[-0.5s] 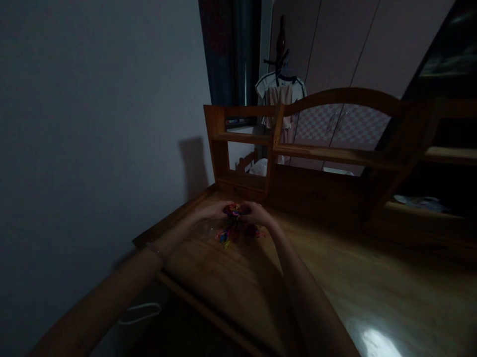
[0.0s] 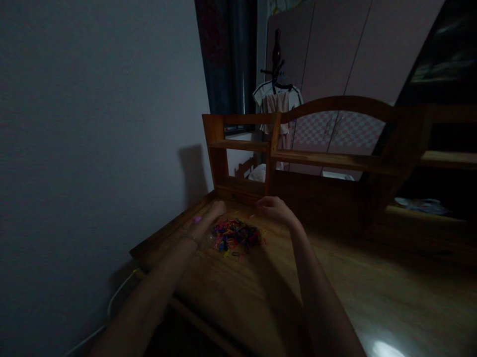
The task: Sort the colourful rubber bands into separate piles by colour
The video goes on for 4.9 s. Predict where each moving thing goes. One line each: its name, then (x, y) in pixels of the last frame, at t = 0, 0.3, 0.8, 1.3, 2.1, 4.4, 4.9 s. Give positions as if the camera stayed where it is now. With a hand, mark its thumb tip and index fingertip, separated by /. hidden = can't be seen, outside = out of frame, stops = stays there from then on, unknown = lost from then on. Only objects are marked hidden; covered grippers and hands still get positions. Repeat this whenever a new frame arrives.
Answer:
pile of colourful rubber bands: (236, 236) (236, 236) (236, 236) (231, 235) (234, 236) hidden (269, 254)
left hand: (235, 208)/(233, 209) (238, 204)/(243, 204) (240, 213)/(246, 215) (218, 210)/(222, 214) (238, 260)/(245, 259) unknown
right hand: (261, 209)/(257, 206) (270, 201)/(265, 199) (272, 198)/(267, 196) (238, 224)/(241, 222) (321, 242)/(315, 240) (355, 272)/(345, 267) (355, 274)/(345, 267)

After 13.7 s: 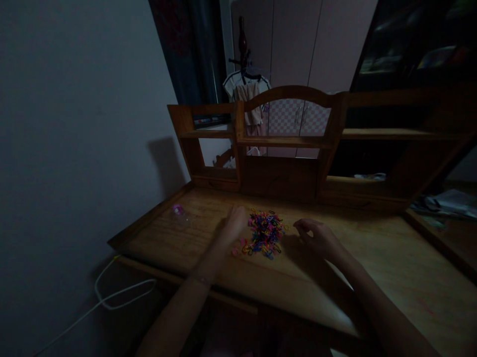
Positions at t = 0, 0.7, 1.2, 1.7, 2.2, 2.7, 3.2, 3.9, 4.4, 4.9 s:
clear plastic bottle with pink cap: (180, 213) (180, 213) (180, 213) (180, 213) (180, 213) (180, 213) (180, 213) (180, 213) (205, 206) (230, 199)
left hand: (246, 216)/(249, 216) (253, 215)/(255, 214) (255, 220)/(262, 220) (216, 244)/(222, 250) (233, 235)/(241, 241) (252, 237)/(262, 243) (269, 241)/(275, 228) (258, 223)/(263, 211) (197, 207)/(184, 207) (244, 205)/(238, 189)
right hand: (301, 230)/(295, 229) (302, 229)/(296, 229) (301, 230)/(294, 230) (300, 230)/(293, 231) (301, 230)/(294, 230) (300, 230)/(294, 231) (277, 245)/(275, 221) (270, 222)/(265, 213) (258, 244)/(259, 216) (278, 209)/(276, 202)

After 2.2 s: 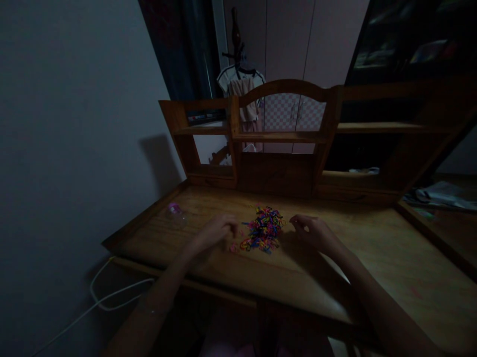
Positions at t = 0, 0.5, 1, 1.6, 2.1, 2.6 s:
clear plastic bottle with pink cap: (177, 212) (177, 212) (177, 212) (177, 212) (201, 204) (227, 196)
left hand: (230, 232)/(239, 238) (249, 233)/(260, 239) (266, 237)/(272, 223) (255, 219)/(260, 208) (194, 205)/(180, 206) (241, 201)/(234, 186)
right hand: (298, 225)/(291, 225) (297, 225)/(291, 226) (274, 240)/(272, 217) (267, 218)/(262, 209) (255, 240)/(256, 212) (274, 205)/(273, 198)

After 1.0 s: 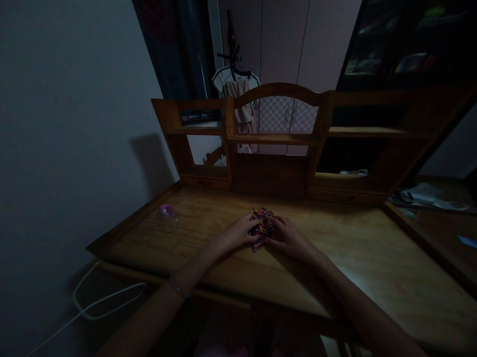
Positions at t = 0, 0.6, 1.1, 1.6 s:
pile of colourful rubber bands: (262, 226) (253, 227) (250, 228) (254, 227)
clear plastic bottle with pink cap: (169, 214) (169, 214) (195, 206) (222, 197)
left hand: (261, 238)/(267, 224) (250, 220)/(255, 209) (187, 206)/(173, 207) (236, 202)/(229, 187)
right hand: (268, 241)/(267, 218) (261, 219)/(257, 210) (250, 241)/(251, 213) (269, 206)/(267, 199)

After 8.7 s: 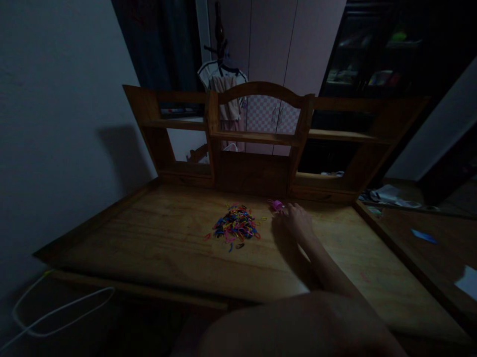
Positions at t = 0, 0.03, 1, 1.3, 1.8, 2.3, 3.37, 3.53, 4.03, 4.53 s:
pile of colourful rubber bands: (236, 225) (236, 225) (236, 225) (236, 225) (236, 225) (236, 225) (242, 234) (247, 237) (246, 238) (255, 235)
right hand: (284, 212)/(286, 210) (284, 212)/(286, 210) (280, 212)/(286, 212) (278, 210)/(285, 211) (278, 208)/(283, 207) (277, 207)/(282, 201) (258, 217)/(254, 219) (263, 216)/(261, 221) (268, 216)/(268, 218) (268, 218)/(267, 222)

